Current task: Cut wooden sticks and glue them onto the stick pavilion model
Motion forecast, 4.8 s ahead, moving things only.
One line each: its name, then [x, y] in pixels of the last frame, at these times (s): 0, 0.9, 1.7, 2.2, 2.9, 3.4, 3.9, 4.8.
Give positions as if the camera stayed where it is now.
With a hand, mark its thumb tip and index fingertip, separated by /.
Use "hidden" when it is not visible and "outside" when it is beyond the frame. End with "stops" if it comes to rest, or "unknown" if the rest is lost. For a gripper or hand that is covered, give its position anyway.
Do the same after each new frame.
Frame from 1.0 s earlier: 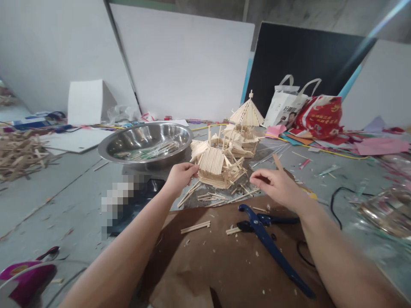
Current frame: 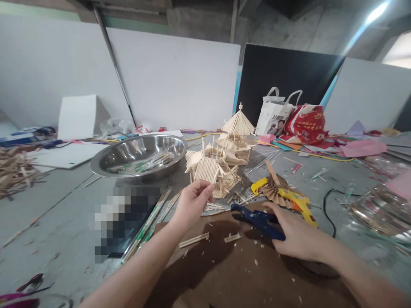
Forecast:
blue cutting pliers: [262, 223] [241, 196] [239, 195] [239, 197] [239, 197] [243, 192] [239, 196] [238, 197]
short wooden stick: [213, 182] [227, 194] [225, 197] [226, 197] [228, 196] [225, 191] [227, 196] [228, 196]
left hand: [214, 187]/[212, 194] [227, 198]/[224, 205] [227, 203]/[225, 215] [225, 206]/[224, 215] [230, 204]/[230, 219] [227, 200]/[228, 212] [229, 202]/[228, 218] [231, 202]/[228, 221]
right hand: [279, 237]/[263, 207] [241, 209]/[238, 187] [242, 212]/[239, 188] [244, 211]/[240, 191] [241, 210]/[239, 196] [242, 206]/[240, 190] [241, 209]/[239, 190] [242, 211]/[241, 202]

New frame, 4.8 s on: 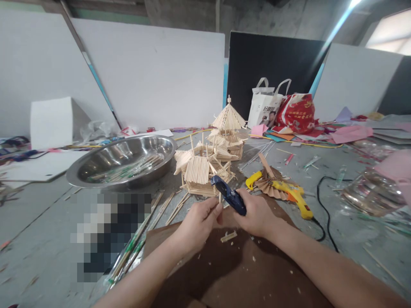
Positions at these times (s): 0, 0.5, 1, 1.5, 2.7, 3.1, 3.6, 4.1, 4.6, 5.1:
blue cutting pliers: [231, 197] [240, 189] [239, 209] [239, 214] [239, 214] [239, 214] [240, 214] [237, 197] [253, 181] [247, 185]
short wooden stick: [220, 198] [193, 181] [181, 176] [183, 175] [183, 174] [183, 174] [182, 172] [206, 178] [234, 200] [235, 211]
left hand: [223, 204]/[222, 224] [195, 188]/[195, 200] [185, 182]/[182, 193] [187, 180]/[183, 190] [187, 180]/[180, 189] [186, 179]/[181, 189] [182, 178]/[179, 189] [203, 185]/[206, 194] [230, 206]/[228, 218] [236, 218]/[233, 229]
right hand: [237, 210]/[235, 200] [244, 202]/[238, 185] [254, 215]/[243, 209] [253, 221]/[245, 214] [251, 222]/[244, 212] [251, 222]/[244, 212] [251, 223]/[244, 213] [244, 210]/[235, 191] [241, 196]/[240, 190] [239, 199]/[237, 197]

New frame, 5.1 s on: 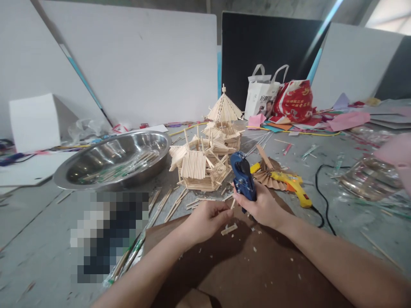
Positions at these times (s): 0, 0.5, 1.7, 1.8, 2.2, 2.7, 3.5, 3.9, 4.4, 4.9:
blue cutting pliers: [244, 178] [233, 191] [231, 193] stops
short wooden stick: [232, 205] [222, 192] [214, 192] [214, 192] [214, 192] [214, 192] [214, 191] hidden hidden hidden
left hand: [234, 212]/[232, 223] [225, 197]/[224, 202] [212, 201]/[222, 194] [212, 201]/[221, 195] [216, 202]/[220, 207] [213, 203]/[219, 203] [215, 204]/[220, 206] [218, 203]/[221, 206] stops
right hand: [236, 193]/[235, 190] [234, 204]/[229, 184] [241, 204]/[233, 187] stops

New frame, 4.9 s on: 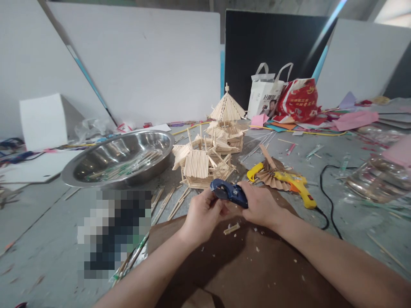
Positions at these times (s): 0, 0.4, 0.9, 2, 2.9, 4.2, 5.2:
blue cutting pliers: [233, 193] [233, 193] [233, 192] [238, 183] [238, 208] [244, 215] [244, 215]
yellow hot glue gun: [295, 183] [295, 183] [295, 183] [295, 183] [295, 183] [293, 184] [267, 150]
short wooden stick: hidden hidden hidden [214, 183] [180, 168] stops
left hand: [222, 201]/[224, 205] [224, 200]/[225, 203] [226, 199]/[226, 200] [219, 190]/[216, 194] [183, 174]/[181, 180] stops
right hand: [243, 205]/[236, 188] [244, 204]/[237, 190] [244, 203]/[240, 193] [242, 195]/[239, 183] [245, 218]/[243, 202] [291, 191]/[297, 193] [267, 166]/[261, 162]

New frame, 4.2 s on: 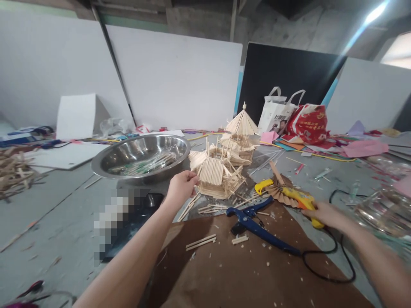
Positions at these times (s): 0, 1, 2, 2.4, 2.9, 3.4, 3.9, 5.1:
yellow hot glue gun: [304, 202] [288, 164] [222, 156] [221, 156] [221, 156] [216, 164] [219, 161] [222, 156]
short wooden stick: [198, 170] [198, 171] [198, 174] [198, 174] [197, 174] [194, 177] [196, 175] [200, 172]
left hand: [198, 178]/[198, 181] [198, 179]/[199, 182] [197, 184]/[198, 185] [197, 184]/[198, 185] [197, 184]/[196, 186] [188, 188]/[190, 188] [192, 184]/[193, 186] [199, 182]/[199, 183]
right hand: [301, 210]/[307, 213] [283, 179]/[276, 175] [224, 166]/[224, 161] [223, 166]/[224, 161] [224, 167]/[223, 162] [219, 174]/[220, 171] [222, 170]/[221, 165] [224, 166]/[223, 159]

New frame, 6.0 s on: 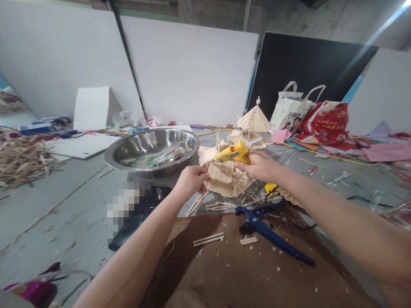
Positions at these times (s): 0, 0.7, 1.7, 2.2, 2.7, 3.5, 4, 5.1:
yellow hot glue gun: [235, 152] [234, 159] [288, 166] [294, 164] [295, 166] [294, 166] [294, 167] hidden
left hand: [208, 177]/[209, 179] [210, 179]/[210, 179] [204, 191]/[199, 196] [201, 207]/[203, 211] [212, 208]/[213, 211] [219, 207]/[218, 210] [213, 210]/[218, 210] [206, 171]/[204, 169]
right hand: [235, 164]/[233, 158] [235, 169]/[233, 164] [283, 176]/[278, 177] [291, 176]/[285, 177] [290, 179]/[284, 179] stops

